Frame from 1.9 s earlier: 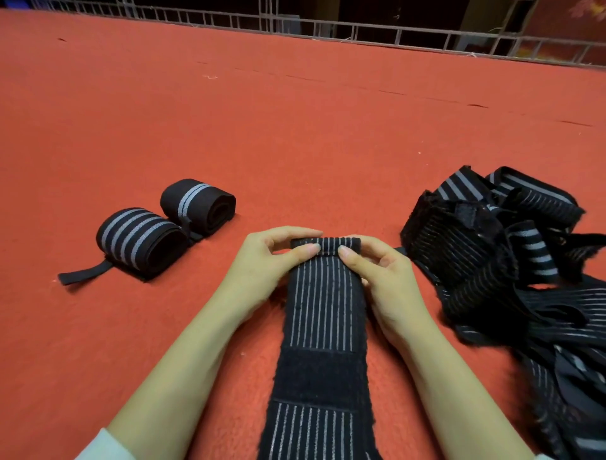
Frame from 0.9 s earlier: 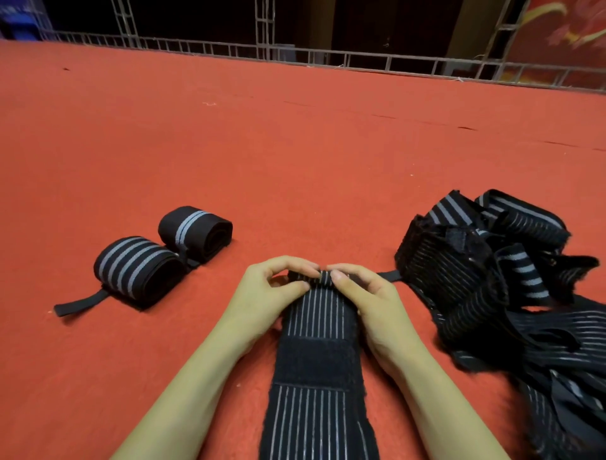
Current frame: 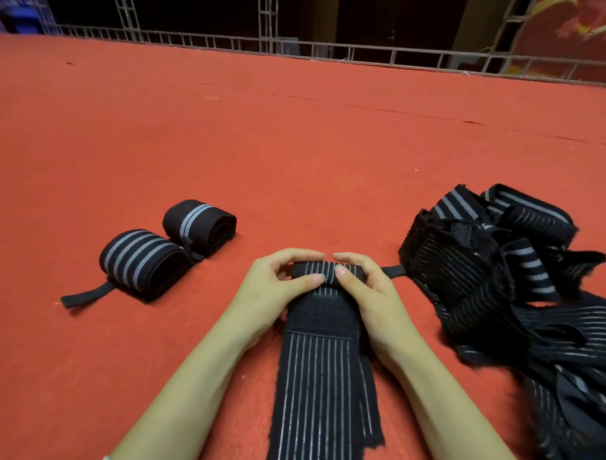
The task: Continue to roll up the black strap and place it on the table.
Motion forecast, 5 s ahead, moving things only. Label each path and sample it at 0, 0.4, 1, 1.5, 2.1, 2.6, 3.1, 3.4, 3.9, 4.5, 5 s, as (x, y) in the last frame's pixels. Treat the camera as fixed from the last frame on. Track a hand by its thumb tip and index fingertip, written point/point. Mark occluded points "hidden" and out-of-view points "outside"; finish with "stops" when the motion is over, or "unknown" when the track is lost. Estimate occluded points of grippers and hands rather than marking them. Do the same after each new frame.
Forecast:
black strap with thin white stripes: (321, 346) (322, 343) (301, 329) (311, 327) (321, 328) (324, 328) (327, 328) (324, 328) (329, 322) (332, 301) (334, 288)
left hand: (322, 275)/(324, 254) (324, 267)/(323, 253) (278, 248)/(279, 242) (306, 254)/(305, 242) (316, 254)/(325, 248) (318, 245)/(325, 259) (325, 254)/(336, 241) (321, 250)/(326, 247) unknown
right hand: (334, 267)/(330, 257) (329, 269)/(328, 252) (323, 322)/(318, 319) (325, 256)/(314, 266) (339, 253)/(331, 251) (342, 248)/(332, 239) (347, 245)/(328, 251) (342, 257)/(331, 246) (331, 256)/(331, 245) (336, 257)/(340, 235) (341, 253)/(341, 245)

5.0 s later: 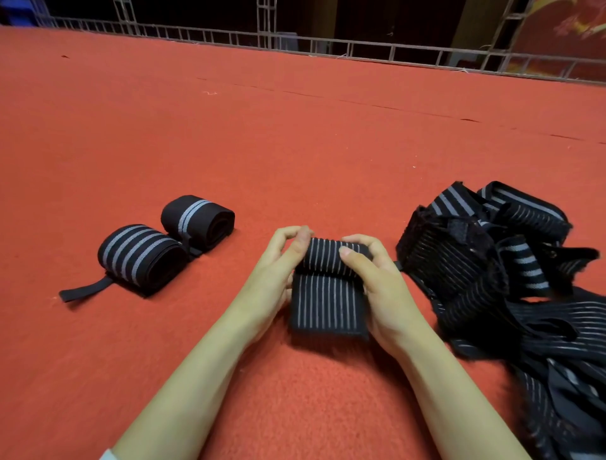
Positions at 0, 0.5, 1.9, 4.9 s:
black strap with thin white stripes: (330, 284) (334, 268) (72, 323) hidden
left hand: (317, 228)/(321, 240) (324, 258)/(321, 239) (58, 322)/(67, 294) outside
right hand: (338, 249)/(338, 242) (342, 248)/(339, 235) (56, 363)/(92, 309) outside

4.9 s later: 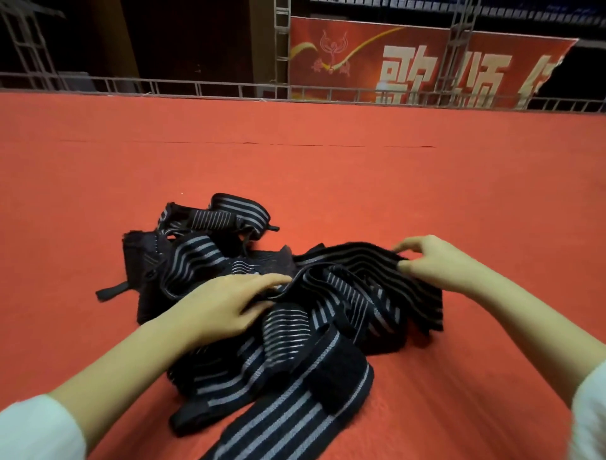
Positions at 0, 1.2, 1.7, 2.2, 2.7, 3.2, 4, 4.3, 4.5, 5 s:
black strap with wide grey stripes: (393, 275) (389, 251) (419, 197) (455, 193) (449, 256) (431, 305) (445, 301) (448, 300) (446, 299) (503, 308)
left hand: (271, 300)/(292, 276) (281, 223)/(268, 222) (376, 117)/(366, 120) (416, 122)/(395, 129) (441, 190)/(426, 191) (416, 313)/(404, 275) (403, 292)/(364, 290) (400, 293)/(360, 286) (398, 292)/(354, 288) (368, 277)/(344, 277)
right hand: (400, 267)/(388, 260) (367, 180)/(362, 181) (392, 142)/(385, 129) (383, 218)/(422, 144) (461, 214)/(418, 227) (413, 299)/(410, 289) (440, 302)/(442, 292) (445, 304)/(444, 294) (442, 305)/(441, 294) (527, 304)/(504, 283)

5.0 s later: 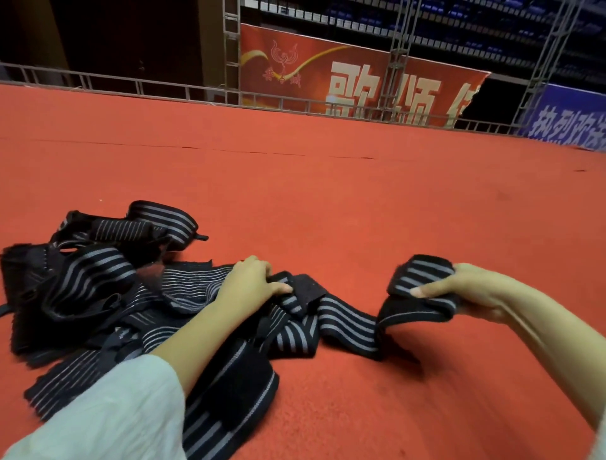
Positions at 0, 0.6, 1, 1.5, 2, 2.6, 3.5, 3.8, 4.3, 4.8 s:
black strap with wide grey stripes: (398, 308) (357, 244) hidden hidden hidden outside outside stops
grey-striped black strap with velcro patch: (227, 403) (227, 403) (227, 403) (227, 403) (227, 403) (227, 403) (208, 415) (213, 401) (214, 397) (230, 379)
left hand: (289, 285)/(265, 286) (352, 192)/(350, 202) outside unknown
right hand: (415, 303)/(406, 284) (353, 209)/(346, 200) (268, 138)/(254, 135) unknown

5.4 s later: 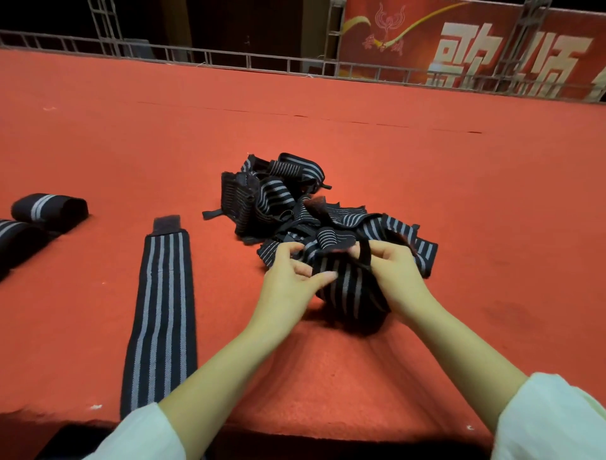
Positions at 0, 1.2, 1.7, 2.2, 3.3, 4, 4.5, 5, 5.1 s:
grey-striped black strap with velcro patch: (348, 285) (400, 281) (407, 248) (209, 34) (141, 302) (163, 276) (153, 256) (150, 249) (149, 246)
left hand: (334, 274)/(312, 248) (431, 209)/(429, 208) (370, 122)/(373, 141) outside (152, 248)/(147, 260) (165, 233)/(156, 241) (157, 212)/(159, 212) (156, 200)/(160, 203) (158, 200)/(160, 200)
right hand: (346, 250)/(337, 253) (458, 207)/(438, 203) (411, 145)/(422, 125) outside (161, 254)/(171, 261) (175, 233)/(183, 230) (167, 230)/(170, 223) (161, 220)/(159, 225) (162, 221)/(160, 225)

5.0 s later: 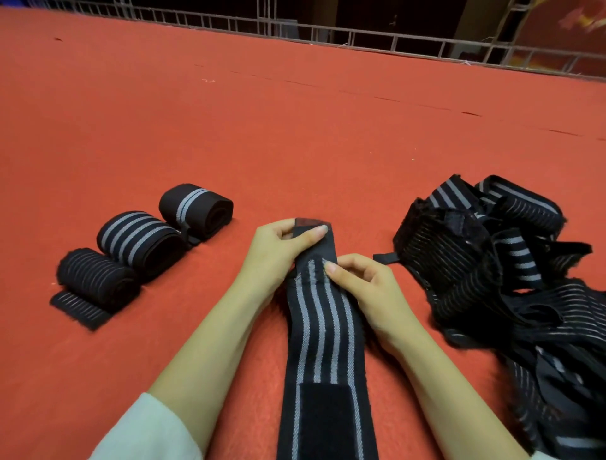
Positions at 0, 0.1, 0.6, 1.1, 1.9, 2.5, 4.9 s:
grey-striped black strap with velcro patch: (324, 346) (323, 342) (326, 344) (326, 350) (331, 347) (329, 334) (331, 294)
left hand: (325, 232)/(325, 234) (326, 232)/(327, 230) (313, 209)/(334, 236) (332, 260)/(336, 250) (332, 266)/(346, 247) (335, 263)/(336, 236) (333, 230)/(330, 214)
right hand: (326, 265)/(319, 270) (326, 268)/(322, 272) (327, 266)/(323, 262) (333, 265)/(326, 256) (347, 253)/(344, 239) (336, 263)/(348, 248) (329, 272)/(335, 240)

